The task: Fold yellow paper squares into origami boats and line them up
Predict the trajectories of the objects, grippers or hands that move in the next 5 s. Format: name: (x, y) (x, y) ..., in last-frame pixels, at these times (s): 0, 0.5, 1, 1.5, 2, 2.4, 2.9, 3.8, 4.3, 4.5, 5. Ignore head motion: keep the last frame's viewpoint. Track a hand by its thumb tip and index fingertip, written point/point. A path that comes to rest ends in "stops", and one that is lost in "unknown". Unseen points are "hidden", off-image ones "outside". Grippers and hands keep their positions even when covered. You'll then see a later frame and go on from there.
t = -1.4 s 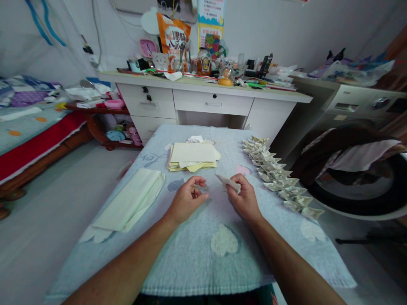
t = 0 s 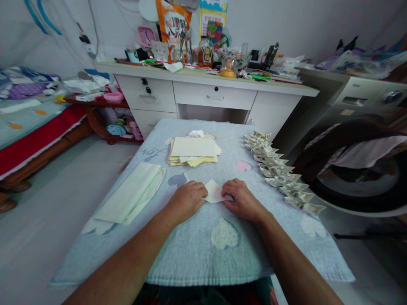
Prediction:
left hand: (203, 200)/(206, 201) (202, 197)/(202, 199) (200, 198)/(199, 199) (198, 195)/(196, 198) (198, 189)/(195, 196) (198, 189)/(194, 195) (198, 190)/(193, 195) (202, 194)/(209, 195) (206, 200)/(215, 198) stops
right hand: (226, 201)/(223, 199) (228, 196)/(227, 197) (219, 197)/(216, 200) (222, 195)/(222, 197) (223, 192)/(226, 194) (223, 191)/(226, 194) (223, 190)/(228, 194) (223, 191)/(229, 194) (228, 188)/(231, 193) (229, 187)/(232, 192) (224, 190)/(220, 191)

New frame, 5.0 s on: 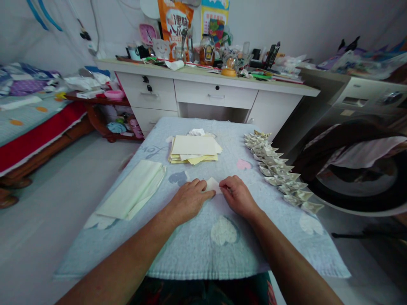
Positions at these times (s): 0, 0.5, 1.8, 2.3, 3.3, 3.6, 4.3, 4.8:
left hand: (206, 197)/(215, 195) (207, 190)/(210, 192) (201, 189)/(198, 187) (195, 189)/(195, 185) (198, 191)/(194, 185) (195, 191)/(193, 186) (194, 190)/(194, 184) (192, 187)/(196, 184)
right hand: (224, 188)/(220, 189) (217, 189)/(218, 190) (214, 190)/(219, 186) (231, 191)/(231, 176) (207, 214)/(204, 196) (220, 207)/(216, 197) (237, 197)/(236, 198) (213, 195)/(211, 186)

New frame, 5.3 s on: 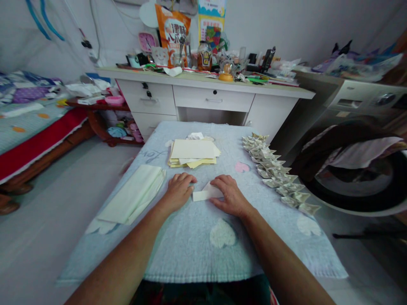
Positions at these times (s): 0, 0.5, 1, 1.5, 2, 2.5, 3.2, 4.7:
pale yellow folded paper: (207, 193) (207, 184) (213, 187) (210, 185) (209, 185) (208, 185) (210, 187) (212, 189)
left hand: (192, 186)/(196, 184) (195, 186)/(194, 184) (212, 198)/(214, 184) (214, 200)/(210, 188) (213, 197)/(208, 187) (211, 197)/(208, 183) (208, 198)/(209, 181) (206, 192)/(212, 174)
right hand: (212, 200)/(210, 186) (214, 190)/(210, 186) (216, 182)/(213, 186) (209, 188)/(213, 190) (209, 190)/(212, 190) (208, 191)/(210, 191) (211, 191)/(209, 187) (217, 187)/(210, 183)

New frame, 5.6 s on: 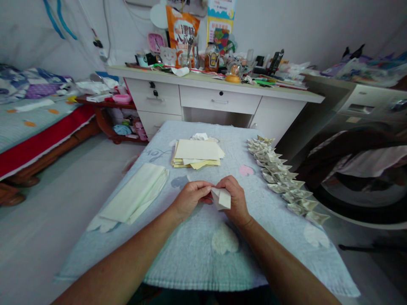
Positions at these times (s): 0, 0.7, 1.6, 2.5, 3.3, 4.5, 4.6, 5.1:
pale yellow folded paper: (220, 197) (219, 202) (214, 197) (214, 192) (215, 186) stops
left hand: (214, 188)/(216, 189) (215, 189)/(216, 190) (213, 189)/(210, 189) (212, 186)/(210, 181) (209, 196)/(210, 193) (207, 197)/(211, 198) stops
right hand: (215, 193)/(216, 191) (213, 194)/(216, 192) (215, 190)/(216, 193) (215, 189)/(216, 192) (214, 191)/(217, 182) (211, 196)/(216, 181) (211, 197)/(216, 180) (211, 199)/(216, 176)

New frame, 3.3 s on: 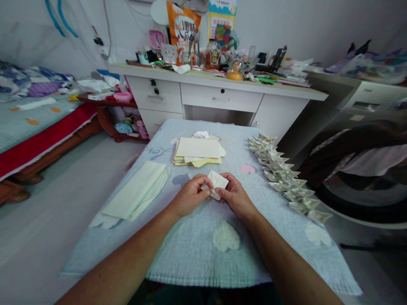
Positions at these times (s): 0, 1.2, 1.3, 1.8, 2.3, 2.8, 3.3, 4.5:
pale yellow folded paper: (216, 184) (215, 185) (216, 185) (217, 186) (210, 180) (210, 183) (211, 188) (210, 197)
left hand: (211, 193)/(211, 191) (209, 195)/(212, 196) (209, 195)/(211, 196) (210, 196)/(212, 197) (210, 189)/(205, 165) (212, 185)/(208, 173) (207, 178)/(211, 179) (213, 186)/(212, 184)
right hand: (215, 189)/(218, 180) (212, 194)/(218, 179) (213, 195)/(217, 178) (212, 197)/(217, 174) (215, 192)/(216, 180) (221, 186)/(219, 181) (219, 187)/(215, 188) (214, 190)/(217, 192)

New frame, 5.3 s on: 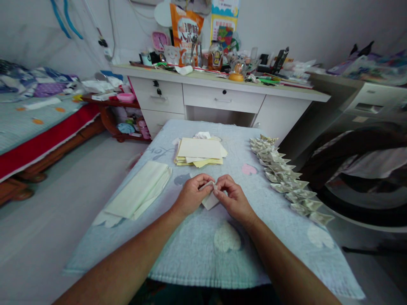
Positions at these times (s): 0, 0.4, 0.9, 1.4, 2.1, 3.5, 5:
left hand: (215, 187)/(214, 183) (212, 188)/(211, 186) (209, 189)/(209, 186) (213, 192)/(211, 189) (215, 192)/(214, 181) (215, 187)/(214, 194) (216, 190)/(217, 195)

